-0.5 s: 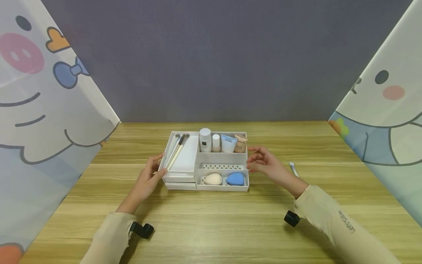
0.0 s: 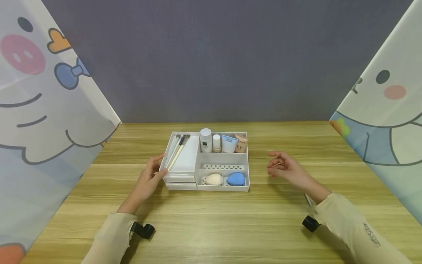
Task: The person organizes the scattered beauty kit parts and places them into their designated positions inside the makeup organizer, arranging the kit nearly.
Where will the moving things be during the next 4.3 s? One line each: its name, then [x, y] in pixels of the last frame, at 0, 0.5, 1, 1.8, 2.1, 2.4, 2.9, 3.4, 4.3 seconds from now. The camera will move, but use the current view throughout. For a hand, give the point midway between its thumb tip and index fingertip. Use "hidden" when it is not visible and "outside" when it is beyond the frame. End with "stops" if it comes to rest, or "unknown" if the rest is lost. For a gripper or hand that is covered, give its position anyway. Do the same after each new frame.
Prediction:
white makeup brush with a pale tip: [307, 199] [307, 199] [307, 199] [301, 184] [302, 184] [302, 184] [299, 182] [287, 177] [267, 179]
right hand: [271, 164] [293, 166] [303, 174] [300, 180] [300, 181] [300, 181] [298, 177] [287, 171] [266, 174]

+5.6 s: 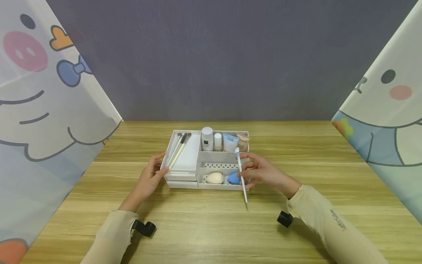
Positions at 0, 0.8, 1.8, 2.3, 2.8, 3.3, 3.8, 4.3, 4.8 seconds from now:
white makeup brush with a pale tip: [242, 176] [225, 172] [204, 163] [197, 151] [191, 145] [190, 145] [188, 146] [188, 151] [187, 152]
right hand: [239, 168] [222, 165] [201, 153] [195, 144] [192, 138] [189, 140] [186, 142] [186, 142] [189, 143]

